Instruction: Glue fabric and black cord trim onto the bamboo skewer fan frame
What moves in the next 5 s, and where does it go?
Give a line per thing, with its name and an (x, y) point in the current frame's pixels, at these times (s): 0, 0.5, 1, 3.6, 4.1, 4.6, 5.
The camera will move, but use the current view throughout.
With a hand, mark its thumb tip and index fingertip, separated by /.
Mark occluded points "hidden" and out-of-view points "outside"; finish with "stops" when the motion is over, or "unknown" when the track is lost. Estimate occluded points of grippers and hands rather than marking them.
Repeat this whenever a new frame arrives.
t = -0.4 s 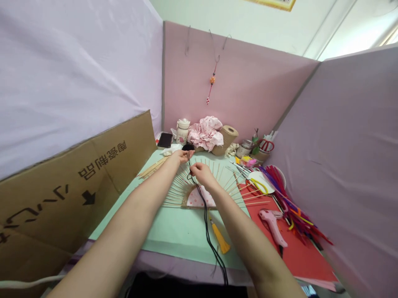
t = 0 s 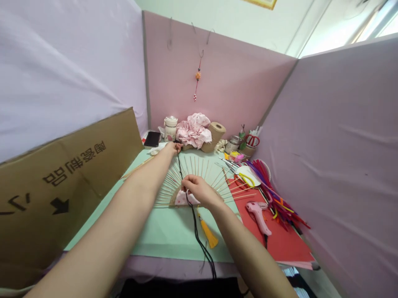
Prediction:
black cord: (191, 207) (184, 227) (203, 237) (234, 235) (243, 228) (212, 210) (203, 201)
left hand: (176, 137)/(180, 140) (175, 142)/(178, 144) (173, 153)/(173, 151) (184, 150)/(186, 146) (174, 162)/(176, 159) (179, 168)/(183, 163) (180, 167)/(182, 164)
right hand: (182, 183)/(182, 188) (192, 241)/(196, 247) (212, 142)/(212, 142) (342, 285)/(339, 258) (301, 124)/(301, 121) (180, 188)/(181, 192) (186, 165)/(185, 176)

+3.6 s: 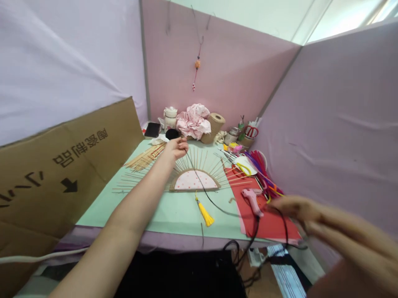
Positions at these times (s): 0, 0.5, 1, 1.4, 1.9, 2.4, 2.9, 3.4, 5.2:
black cord: (227, 213) (236, 208) (208, 194) (200, 186) (191, 185) (197, 184) (191, 185) (185, 188) (209, 195)
scissors with red and yellow handles: (238, 169) (238, 169) (238, 169) (238, 169) (238, 169) (238, 169) (238, 169) (238, 169) (241, 161)
left hand: (183, 139)/(184, 136) (173, 150)/(175, 148) (178, 157)/(182, 152) (179, 155)/(180, 153) (175, 154)/(176, 156) (179, 153)/(179, 154) (182, 154)/(180, 155) (177, 152)/(175, 152) (178, 156)/(175, 157)
right hand: (313, 245)/(313, 224) (294, 112)/(294, 108) (179, 175)/(180, 178) (185, 154)/(184, 164) (169, 139)/(167, 143) (176, 140)/(176, 142) (180, 154)/(185, 146) (180, 172)/(184, 158) (243, 159)/(247, 156)

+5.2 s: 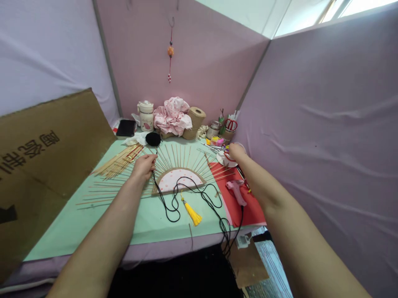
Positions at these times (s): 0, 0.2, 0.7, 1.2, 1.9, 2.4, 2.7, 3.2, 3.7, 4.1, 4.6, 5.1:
black cord: (196, 192) (192, 191) (188, 189) (188, 189) (188, 189) (189, 188) (189, 189) (174, 193) (172, 190) (180, 189) (208, 194) (210, 197)
scissors with red and yellow handles: (224, 154) (233, 146) (188, 162) (172, 157) (228, 150) (225, 152) stops
left hand: (159, 155)/(156, 157) (158, 155)/(154, 156) (154, 153)/(150, 155) (155, 153)/(149, 156) (161, 151)/(160, 154) (160, 152)/(158, 154) (163, 154)/(160, 155) (153, 151)/(151, 154) (153, 149)/(152, 152) (174, 156)/(172, 159) (202, 174)/(200, 176) (207, 178)/(205, 181)
right hand: (226, 152)/(229, 148) (233, 144)/(235, 143) (180, 160)/(191, 165) (160, 156)/(173, 163) (232, 153)/(234, 149) unknown

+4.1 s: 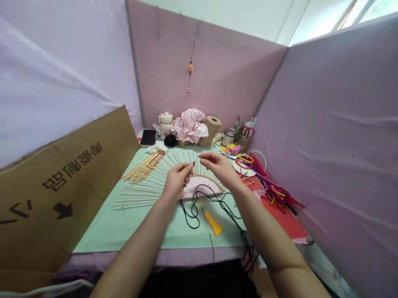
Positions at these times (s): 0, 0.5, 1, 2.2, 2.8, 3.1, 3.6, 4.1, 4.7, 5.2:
black cord: (202, 196) (232, 203) (233, 206) (287, 216) (235, 206) (219, 204) (216, 206) (218, 201) (231, 183) (228, 189)
left hand: (195, 164)/(193, 166) (225, 182)/(223, 184) (230, 186)/(228, 189) (315, 194)/(308, 175) (249, 174)/(241, 173) (228, 174)/(225, 174) (214, 172)/(213, 172) (216, 172)/(215, 174) (233, 154)/(229, 156) (229, 158)/(226, 160)
right hand: (199, 160)/(197, 158) (229, 178)/(229, 181) (229, 183)/(227, 183) (333, 169)/(315, 174) (253, 171)/(252, 176) (233, 177)/(231, 179) (220, 175)/(218, 177) (224, 176)/(222, 179) (241, 163)/(232, 161) (233, 163)/(234, 151)

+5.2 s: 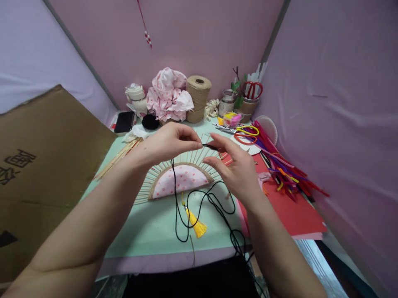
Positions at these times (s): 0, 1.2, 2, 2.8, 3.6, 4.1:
left hand: (203, 146)/(200, 150) (205, 161)/(205, 163) (198, 162)/(198, 163) (192, 161)/(194, 163) stops
right hand: (206, 155)/(210, 134) (215, 173)/(212, 176) (209, 172)/(206, 174) (206, 171)/(201, 165) (208, 170)/(203, 167) (206, 174)/(198, 168)

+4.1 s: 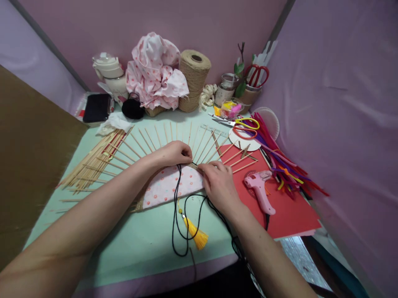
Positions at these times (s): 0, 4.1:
black cord: (190, 202) (44, 268)
left hand: (190, 161)/(190, 162) outside/(23, 127)

